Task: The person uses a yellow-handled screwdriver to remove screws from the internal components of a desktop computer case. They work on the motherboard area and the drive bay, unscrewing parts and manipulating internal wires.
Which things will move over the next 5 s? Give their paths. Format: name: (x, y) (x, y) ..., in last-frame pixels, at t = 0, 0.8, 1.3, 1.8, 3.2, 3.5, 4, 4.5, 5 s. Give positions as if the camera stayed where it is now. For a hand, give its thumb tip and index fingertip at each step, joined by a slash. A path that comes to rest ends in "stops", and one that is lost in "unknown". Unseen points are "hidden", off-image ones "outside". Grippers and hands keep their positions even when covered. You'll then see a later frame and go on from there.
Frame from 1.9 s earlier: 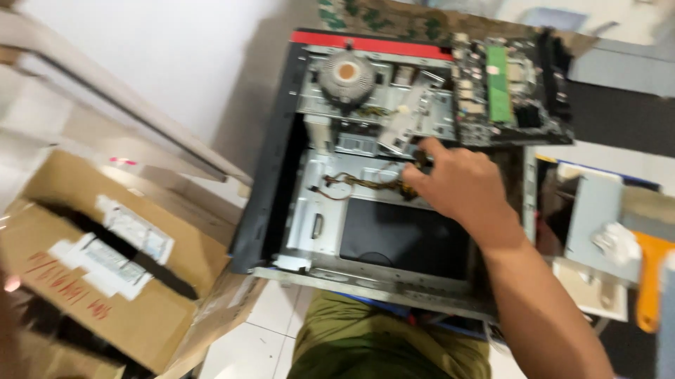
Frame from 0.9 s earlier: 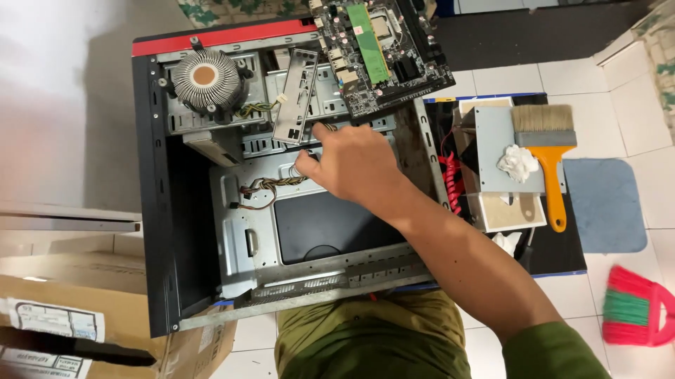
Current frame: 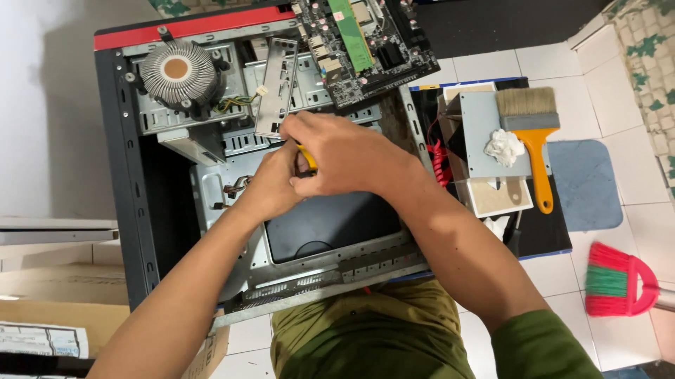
yellow and black pliers: (306, 159) (292, 168) (297, 171) (297, 170) (300, 164) (303, 158) (304, 166) (304, 166) (325, 159)
left hand: (317, 185)/(303, 166) (301, 170)/(295, 162) (306, 172)/(305, 156) (309, 163)/(299, 157) (310, 170)/(302, 163) (323, 171)/(300, 150) (320, 164)/(305, 154) (305, 170)/(302, 158) (326, 171)/(324, 146)
right hand: (296, 185)/(289, 141) (296, 145)/(274, 133) (304, 149)/(283, 131) (307, 144)/(284, 136) (295, 134)/(289, 126) (293, 138)/(283, 131) (295, 141)/(286, 132) (308, 136)/(300, 129) (326, 131)/(309, 120)

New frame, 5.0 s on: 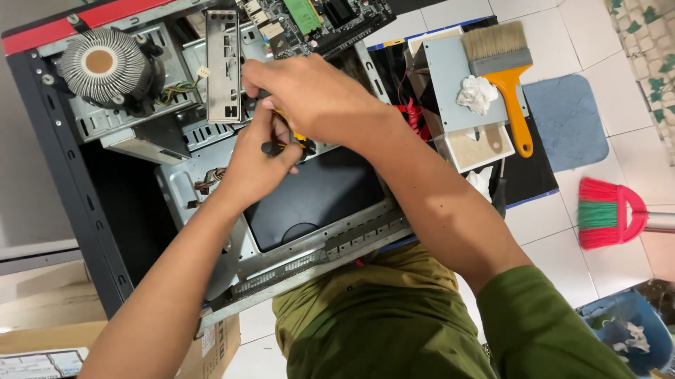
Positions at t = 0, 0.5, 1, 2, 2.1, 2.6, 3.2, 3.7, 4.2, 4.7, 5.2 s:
yellow and black pliers: (289, 135) (294, 128) (297, 131) (299, 133) (299, 129) (309, 131) (304, 127) (310, 115) stops
left hand: (294, 147)/(287, 121) (295, 150)/(293, 120) (295, 151)/(295, 124) (305, 136)/(309, 125) (305, 131)/(311, 126) (319, 137)/(318, 115) (320, 133)/(325, 126) (315, 126)/(321, 112) (331, 144)/(308, 111) (330, 137)/(305, 98) (322, 140)/(315, 116)
right hand: (283, 104)/(261, 94) (284, 98)/(278, 96) (290, 98)/(285, 99) (319, 113)/(304, 105) (319, 109)/(309, 103) (290, 151)/(304, 115) (290, 124)/(312, 110) (291, 131)/(305, 103) (313, 103)/(287, 84) (302, 153)/(281, 74) (290, 139)/(297, 79)

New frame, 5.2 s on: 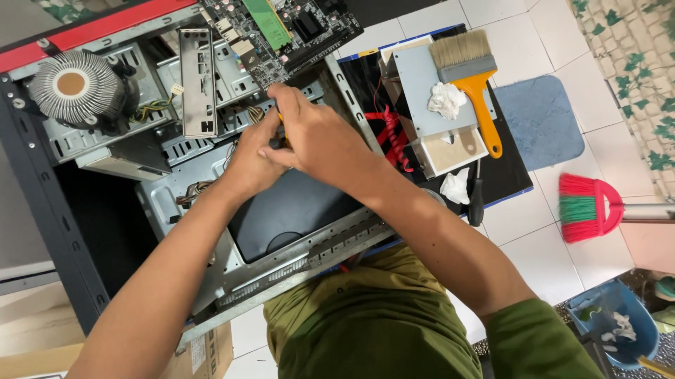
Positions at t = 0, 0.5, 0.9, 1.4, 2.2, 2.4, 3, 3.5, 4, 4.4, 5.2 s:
yellow and black pliers: (280, 128) (283, 130) (272, 126) (268, 114) (273, 124) (273, 124) (277, 126) (278, 127) (278, 121) (285, 126) (291, 135)
left hand: (298, 151)/(290, 128) (290, 146)/(289, 118) (302, 142)/(266, 112) (295, 142)/(271, 103) (307, 144)/(276, 118) (306, 140)/(273, 117) (310, 145)/(278, 120) (308, 144)/(279, 119) (317, 151)/(288, 112) (309, 161)/(289, 103) (281, 148)/(298, 119)
right hand: (265, 152)/(267, 94) (255, 142)/(270, 86) (283, 146)/(246, 98) (276, 128)/(245, 76) (272, 131)/(298, 129) (273, 129)/(298, 129) (279, 121)/(304, 128) (280, 121)/(304, 129) (273, 135)/(260, 99) (267, 146)/(273, 106) (289, 111)/(293, 100)

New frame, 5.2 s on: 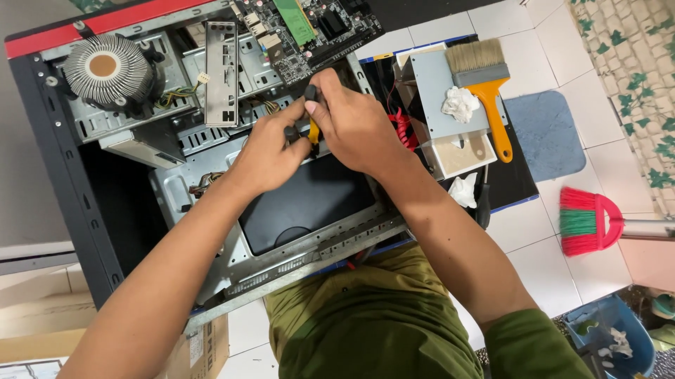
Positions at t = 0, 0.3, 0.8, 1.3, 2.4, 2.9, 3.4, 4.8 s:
left hand: (300, 140)/(318, 113) (302, 137)/(319, 114) (302, 137)/(315, 118) (300, 138)/(323, 112) (307, 140)/(326, 136) (326, 145)/(325, 116) (312, 141)/(326, 138) (316, 134)/(328, 113)
right hand: (311, 104)/(316, 94) (314, 103)/(319, 93) (315, 105)/(320, 93) (316, 104)/(323, 94) (317, 114)/(317, 113) (308, 109)/(316, 104) (313, 110)/(326, 116) (318, 97)/(322, 97)

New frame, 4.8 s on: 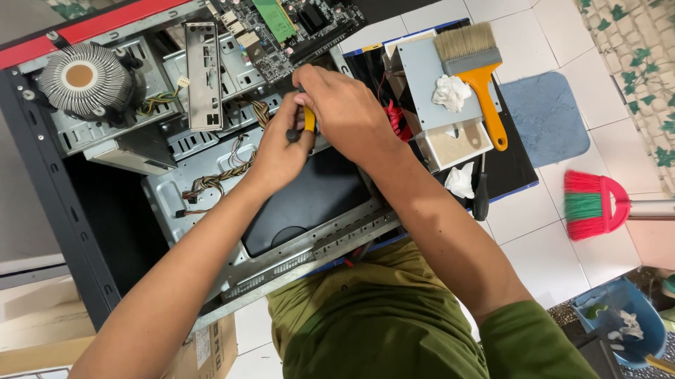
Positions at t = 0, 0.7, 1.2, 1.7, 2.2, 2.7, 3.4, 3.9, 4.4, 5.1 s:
yellow and black pliers: (306, 120) (305, 128) (302, 133) (303, 131) (317, 135) (305, 132) (291, 127) (312, 112) (356, 159) (367, 154)
left hand: (304, 132)/(314, 109) (302, 132)/(310, 124) (297, 132)/(314, 128) (303, 134)/(314, 144) (310, 137)/(334, 118) (304, 136)/(327, 128) (293, 132)/(291, 127) (288, 133)/(290, 130) (311, 150)/(310, 151) (309, 151)/(313, 149)
right hand: (302, 94)/(306, 94) (299, 101)/(305, 100) (313, 102)/(315, 101) (324, 119)/(330, 126) (324, 114)/(328, 113) (322, 131)/(329, 126) (294, 147)/(277, 111) (291, 129)/(293, 92) (347, 144)/(362, 139) (373, 130)/(381, 133)

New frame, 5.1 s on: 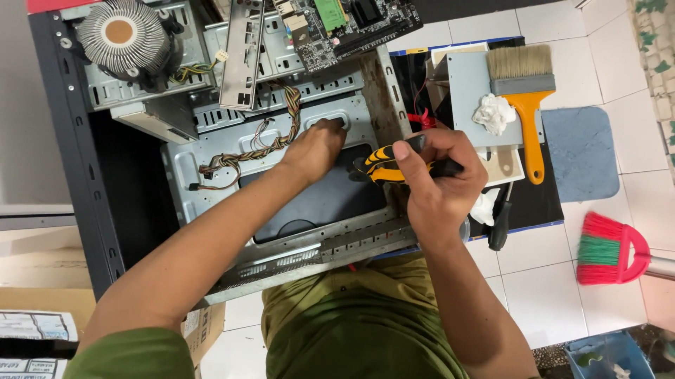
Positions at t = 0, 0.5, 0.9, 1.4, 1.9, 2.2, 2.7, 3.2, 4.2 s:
yellow and black pliers: (394, 164) (380, 154) (343, 129) (338, 127) (334, 125) (334, 125) (334, 127) (333, 129) (324, 117)
left hand: (331, 146)/(335, 144) (331, 168)/(334, 137) (330, 138)/(311, 142) (325, 138)/(316, 137) (327, 138)/(321, 134) (327, 139)/(322, 133) (324, 140)/(319, 137) (322, 138)/(324, 133) (314, 126)/(327, 119)
right hand: (406, 140)/(414, 145) (384, 126)/(394, 123) (340, 101)/(350, 93) (343, 100)/(349, 94) (338, 104)/(346, 100) (337, 104)/(346, 101) (337, 102)/(347, 101) (331, 108)/(343, 105) (328, 134)/(332, 138)

